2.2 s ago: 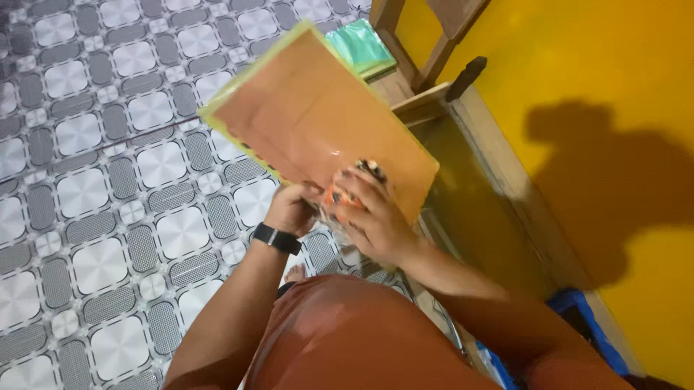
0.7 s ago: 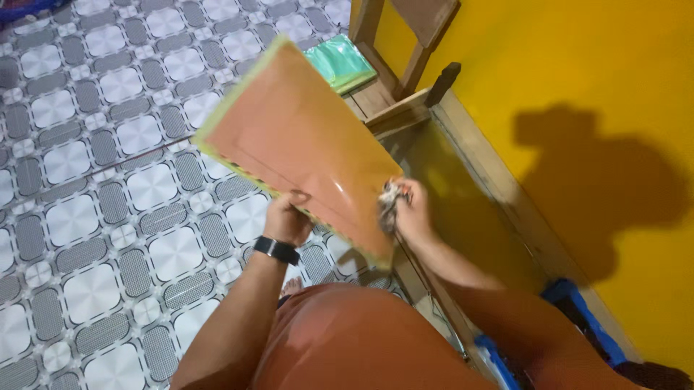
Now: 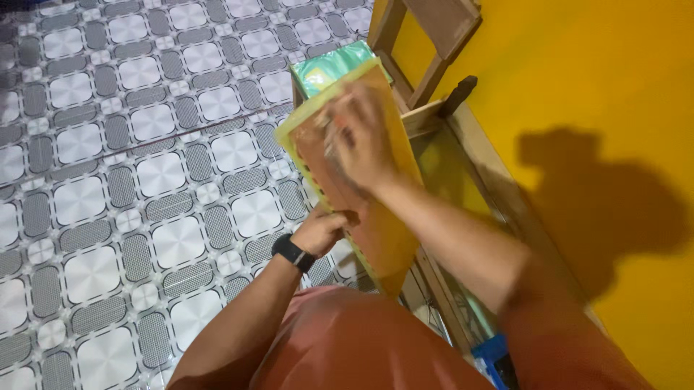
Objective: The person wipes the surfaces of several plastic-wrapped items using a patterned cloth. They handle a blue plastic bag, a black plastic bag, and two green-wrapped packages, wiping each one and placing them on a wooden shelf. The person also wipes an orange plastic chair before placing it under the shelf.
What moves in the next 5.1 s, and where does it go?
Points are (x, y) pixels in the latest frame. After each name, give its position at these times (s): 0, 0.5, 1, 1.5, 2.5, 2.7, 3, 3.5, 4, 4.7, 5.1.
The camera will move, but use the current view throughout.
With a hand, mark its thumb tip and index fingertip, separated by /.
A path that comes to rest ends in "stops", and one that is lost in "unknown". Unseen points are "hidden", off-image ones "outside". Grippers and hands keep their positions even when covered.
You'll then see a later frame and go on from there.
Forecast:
yellowish plastic document envelope with orange back and pale green front: (358, 184) (335, 167) (311, 132) (314, 151) (338, 157) (346, 181) (320, 163) (319, 126) (357, 120) (369, 187) (367, 212)
orange, black and white patterned cloth: (342, 132) (372, 137) (381, 165) (401, 164) (290, 174) (331, 109) (387, 172) (417, 236) (424, 196) (334, 157) (425, 253)
left hand: (348, 220)/(358, 205) (336, 212)/(345, 204) (317, 196)/(325, 177) (315, 202)/(325, 184) (336, 210)/(338, 184) (341, 226)/(348, 207) (319, 216)/(328, 198) (290, 181)/(303, 161) (324, 128)/(339, 127) (320, 194)/(340, 182) (316, 199)/(333, 205)
right hand: (332, 124)/(328, 104) (366, 121)/(365, 107) (378, 148)/(379, 125) (408, 154)/(402, 135) (301, 205)/(279, 188) (327, 115)/(314, 97) (393, 167)/(387, 150) (412, 205)/(394, 206) (409, 199)/(410, 186) (326, 188)/(331, 161) (434, 231)/(424, 231)

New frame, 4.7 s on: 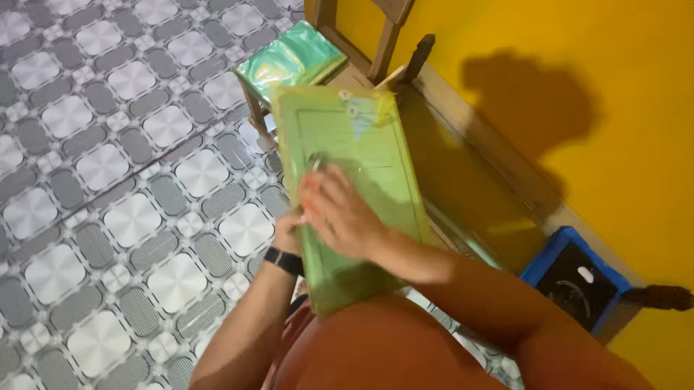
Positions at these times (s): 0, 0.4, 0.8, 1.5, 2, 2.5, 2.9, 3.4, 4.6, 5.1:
yellowish plastic document envelope with orange back and pale green front: (352, 190) (354, 208) (396, 192) (401, 153) (405, 142) (412, 126) (417, 115) stops
green plastic document envelope with yellow label: (288, 62) (288, 62) (288, 62) (288, 62) (288, 62) (288, 62) (288, 62) (288, 62) (270, 66) (283, 55)
orange, black and white patterned cloth: (312, 184) (425, 238) (438, 248) (414, 203) (422, 189) (403, 167) (401, 187) (331, 132) (318, 117) (359, 87)
left hand: (305, 216)/(320, 193) (298, 214)/(318, 214) (356, 181)/(356, 178) (368, 152)/(365, 132) (360, 157)/(382, 128) (369, 179)/(384, 158) (368, 173)/(375, 148) (281, 131)/(269, 115) (238, 88)/(243, 86) (253, 91)/(261, 84)
right hand: (314, 219)/(311, 190) (428, 213)/(418, 215) (433, 220)/(429, 224) (418, 182)/(418, 189) (435, 175)/(442, 181) (394, 179)/(401, 159) (414, 185)/(415, 182) (331, 122)/(340, 125) (309, 109)/(308, 112) (350, 78)/(354, 74)

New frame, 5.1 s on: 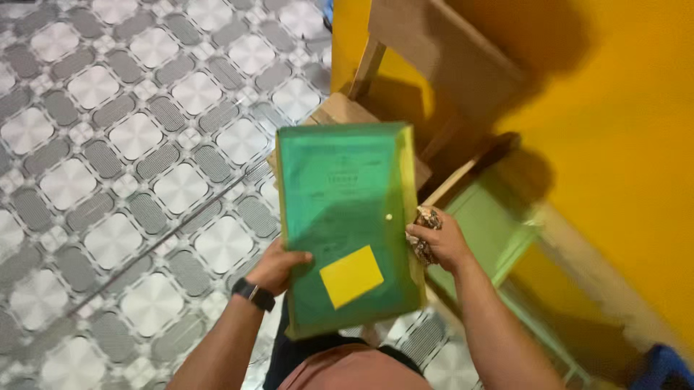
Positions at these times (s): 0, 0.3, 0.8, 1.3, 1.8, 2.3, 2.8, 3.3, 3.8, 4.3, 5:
green plastic document envelope with yellow label: (349, 227) (373, 328) outside outside outside (440, 369) outside outside outside outside outside
orange, black and white patterned cloth: (424, 233) (380, 241) outside outside outside outside outside outside (439, 282) (428, 385) outside
left hand: (309, 258)/(313, 232) (335, 337)/(333, 303) outside outside outside/(364, 375) (397, 367)/(385, 334) outside/(357, 361) outside/(347, 376) outside outside outside/(380, 383)
right hand: (414, 222)/(417, 215) (370, 258)/(371, 235) outside outside outside outside outside outside (437, 289)/(430, 270) (428, 376)/(438, 347) outside

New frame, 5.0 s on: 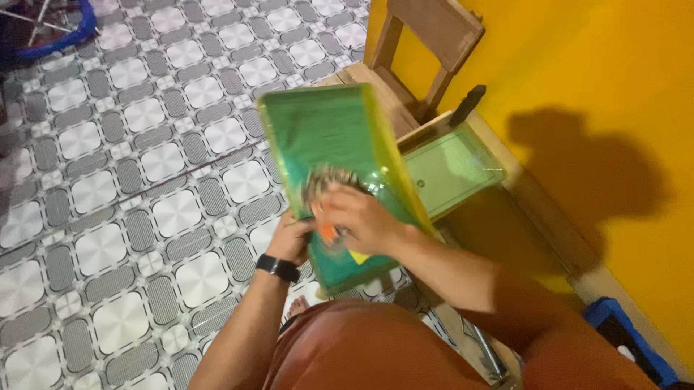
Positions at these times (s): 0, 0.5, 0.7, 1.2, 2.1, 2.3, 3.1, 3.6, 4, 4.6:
green plastic document envelope with yellow label: (342, 179) (295, 143) (306, 148) (357, 144) (334, 195) (344, 184) (302, 178) (286, 161) (278, 158) (296, 168)
orange, black and white patterned cloth: (329, 203) (406, 202) (436, 211) (422, 234) (348, 167) (281, 186) (369, 201) (364, 218) (395, 161) (424, 151)
left hand: (319, 222)/(321, 202) (279, 199)/(282, 172) (274, 206)/(280, 172) (302, 160)/(290, 125) (330, 226)/(332, 205) (330, 226)/(333, 206) (302, 218)/(302, 195) (289, 204)/(292, 188) (292, 205)/(293, 190) (296, 217)/(301, 196)
right hand: (336, 208)/(323, 201) (417, 214)/(400, 191) (433, 204)/(424, 198) (394, 194)/(389, 170) (338, 170)/(341, 136) (290, 225)/(274, 213) (374, 219)/(369, 195) (369, 248)/(359, 248) (400, 147)/(400, 138) (433, 134)/(441, 125)

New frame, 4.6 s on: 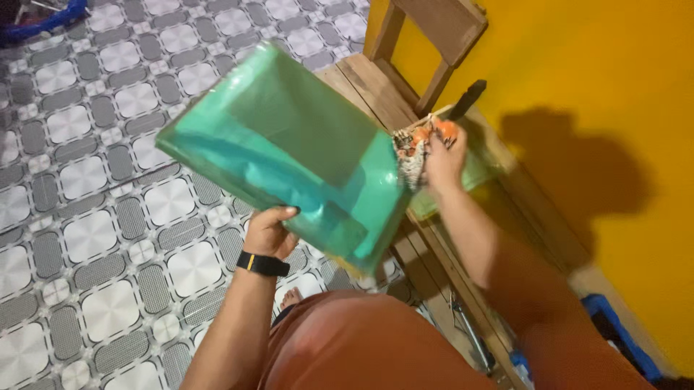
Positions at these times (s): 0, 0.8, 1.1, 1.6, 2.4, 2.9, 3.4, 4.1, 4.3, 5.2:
green plastic document envelope with yellow label: (293, 160) (342, 191) (341, 191) (308, 186) (347, 123) (361, 186) (381, 188) (364, 194) (386, 213) (439, 174)
orange, black and white patterned cloth: (420, 147) (313, 112) (316, 107) (419, 198) (403, 185) (433, 191) (372, 141) (424, 214) (433, 241) (465, 220)
left hand: (292, 209)/(297, 189) (334, 226)/(341, 195) (332, 231)/(341, 202) (312, 231)/(314, 200) (393, 151)/(352, 127) (318, 206)/(320, 198) (341, 205)/(343, 195) (334, 208)/(339, 198) (356, 217)/(363, 209) (404, 178)/(403, 162)
right hand: (430, 131)/(437, 122) (310, 119)/(303, 99) (315, 110)/(305, 93) (421, 184)/(413, 170) (394, 202)/(389, 182) (421, 207)/(413, 187) (360, 173)/(351, 157) (437, 222)/(435, 217) (424, 244)/(437, 239) (455, 219)/(468, 219)

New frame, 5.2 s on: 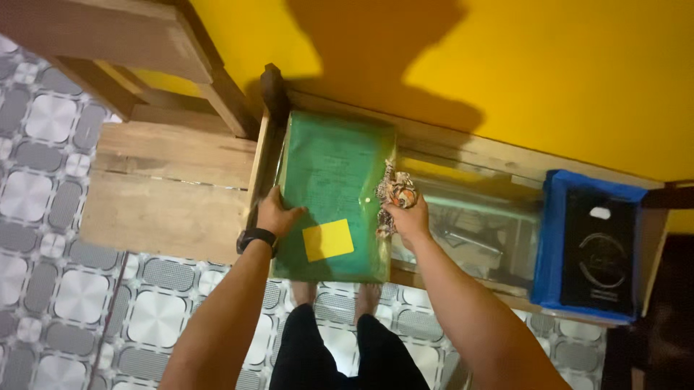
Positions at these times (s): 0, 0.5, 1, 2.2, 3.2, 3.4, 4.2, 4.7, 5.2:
green plastic document envelope with yellow label: (334, 197) (325, 185) (326, 174) stops
orange, black and white patterned cloth: (395, 197) (376, 189) (342, 153) (390, 253) (416, 191) (393, 237) (429, 248) (410, 171) (441, 165)
left hand: (303, 210)/(285, 190) (323, 233)/(313, 183) (321, 264)/(316, 205) (363, 248)/(369, 214) (363, 235)/(383, 212) (367, 234)/(386, 212) (367, 239)/(390, 214) (378, 233)/(371, 192) (374, 230)/(368, 188)
right hand: (385, 205)/(396, 192) (366, 202)/(380, 181) (334, 178)/(332, 155) (399, 266)/(400, 261) (407, 204)/(413, 190) (390, 253)/(391, 235) (421, 252)/(428, 239) (410, 180)/(413, 160) (431, 171)/(433, 158)

